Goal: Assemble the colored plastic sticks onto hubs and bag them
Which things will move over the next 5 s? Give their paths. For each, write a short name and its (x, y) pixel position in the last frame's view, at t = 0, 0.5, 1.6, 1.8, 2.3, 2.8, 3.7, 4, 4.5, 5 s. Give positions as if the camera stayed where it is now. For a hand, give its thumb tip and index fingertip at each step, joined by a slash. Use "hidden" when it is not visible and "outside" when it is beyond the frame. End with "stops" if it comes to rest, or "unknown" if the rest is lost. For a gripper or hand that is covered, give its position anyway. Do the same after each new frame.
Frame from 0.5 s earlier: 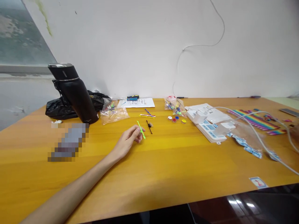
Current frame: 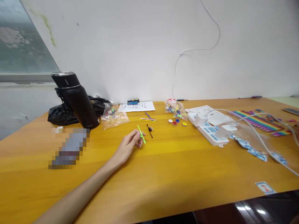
neon green plastic stick: (142, 134) (139, 133) (146, 141) (146, 140) (147, 139) (152, 134) (153, 121) (154, 123) (148, 119) (150, 119)
neon green round hub: (141, 135) (139, 134) hidden hidden hidden (145, 142) (144, 141) (145, 142) (145, 142) (143, 135)
left hand: (140, 133)/(145, 136) (139, 132)/(143, 137) (144, 139)/(143, 149) (144, 139)/(143, 148) (145, 140)/(144, 148) (145, 139)/(146, 149) (145, 140)/(146, 143) (146, 140)/(148, 142) (146, 141)/(147, 142) (144, 138)/(143, 134)

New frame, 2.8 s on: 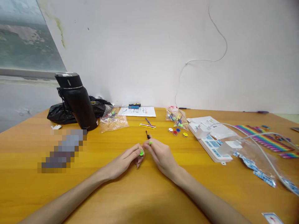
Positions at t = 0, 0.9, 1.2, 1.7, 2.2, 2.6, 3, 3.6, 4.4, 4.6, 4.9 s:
neon green plastic stick: (150, 143) (153, 129) (153, 131) (148, 126) (150, 127) stops
neon green round hub: (142, 153) (141, 151) (142, 152) (142, 152) (141, 145) (149, 147) (167, 139) (168, 138) (181, 138) (182, 139) (183, 140)
left hand: (142, 148)/(142, 159) (142, 149)/(144, 152) (144, 149)/(145, 151) (143, 150)/(145, 151) (142, 147)/(141, 142) (140, 144)/(145, 148) (145, 153)/(147, 161) (145, 154)/(148, 163) stops
right hand: (147, 145)/(145, 149) (158, 131)/(157, 131) (156, 130)/(154, 129) (152, 124)/(149, 122) (147, 148)/(143, 141) (146, 150)/(149, 147) (161, 135)/(171, 142) (161, 134)/(170, 141) (181, 138)/(182, 137) (179, 136)/(181, 135) (153, 144)/(148, 137)

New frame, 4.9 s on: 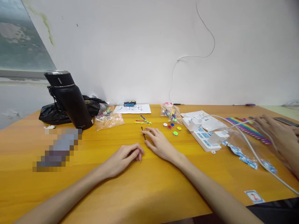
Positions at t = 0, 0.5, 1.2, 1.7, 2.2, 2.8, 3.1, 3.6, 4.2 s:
black plastic stick: (144, 134) (144, 134) (139, 138) (142, 137) (139, 143) (136, 140) (137, 140) (136, 141) (136, 145)
black round hub: (145, 133) (146, 134) (139, 139) (142, 136) (138, 142) (137, 142) (138, 143) (137, 146) (136, 150)
left hand: (141, 150)/(143, 156) (139, 147)/(142, 149) (140, 147)/(142, 147) (137, 143)/(139, 140) (138, 144)/(138, 146) (138, 145)/(138, 145) (138, 145)/(139, 148) (141, 148)/(140, 149) (140, 153)/(142, 153)
right hand: (148, 139)/(143, 133) (149, 136)/(146, 134) (142, 143)/(138, 140) (144, 143)/(142, 142) (141, 153)/(140, 151) (140, 149)/(138, 147) (141, 149)/(135, 141) (139, 153)/(134, 145) (140, 155)/(137, 154)

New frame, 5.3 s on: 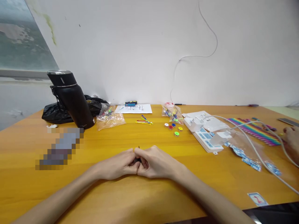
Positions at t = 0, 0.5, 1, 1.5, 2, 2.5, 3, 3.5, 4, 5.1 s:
black plastic stick: (139, 154) (142, 137) (139, 143) (136, 136) (138, 134) (143, 121) stops
black round hub: (137, 160) (134, 146) hidden hidden hidden hidden hidden hidden (130, 136) (187, 136)
left hand: (139, 168)/(135, 169) (139, 149)/(139, 148) (138, 141)/(136, 142) (132, 133)/(130, 135) (131, 133)/(130, 134) (135, 137)/(134, 138) (132, 140)/(134, 138) (132, 137)/(135, 136) (131, 142)/(131, 132) (132, 142)/(135, 137)
right hand: (142, 167)/(140, 164) (145, 146)/(139, 145) (142, 147)/(142, 144) (146, 137)/(146, 137) (147, 134)/(148, 137) (150, 121)/(151, 122) (151, 123)/(150, 123) (150, 119)/(148, 125) (130, 142)/(127, 136) (185, 137)/(186, 135)

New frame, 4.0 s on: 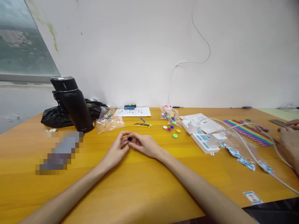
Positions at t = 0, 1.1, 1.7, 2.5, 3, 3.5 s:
black round hub: (130, 139) (185, 137) (184, 137) stops
left hand: (131, 145)/(130, 135) (132, 145)/(134, 140) (134, 147)/(137, 144) (128, 143)/(131, 145) stops
right hand: (130, 145)/(127, 139) (183, 139)/(184, 137) (177, 141)/(178, 142) (153, 139)/(157, 143) stops

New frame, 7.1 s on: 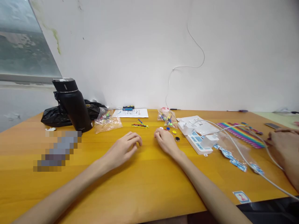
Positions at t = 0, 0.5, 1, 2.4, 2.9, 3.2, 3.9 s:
neon green plastic stick: (142, 126) (142, 126) (143, 126) (124, 135) (126, 132) (127, 133) (129, 131)
neon green round hub: (165, 137) (156, 138) (135, 142) (128, 135) (128, 134) (128, 133) (131, 133)
left hand: (136, 146)/(141, 148) (134, 151)/(139, 146) (135, 141)/(134, 141) (130, 135)/(130, 134) (129, 134)/(132, 131) (126, 131)/(131, 130) (131, 135)/(133, 131)
right hand: (157, 132)/(156, 137) (156, 140)/(155, 137) (149, 130)/(149, 130) (127, 143)/(129, 143) (128, 139)/(130, 140) (130, 137)/(131, 139) (132, 135)/(133, 137)

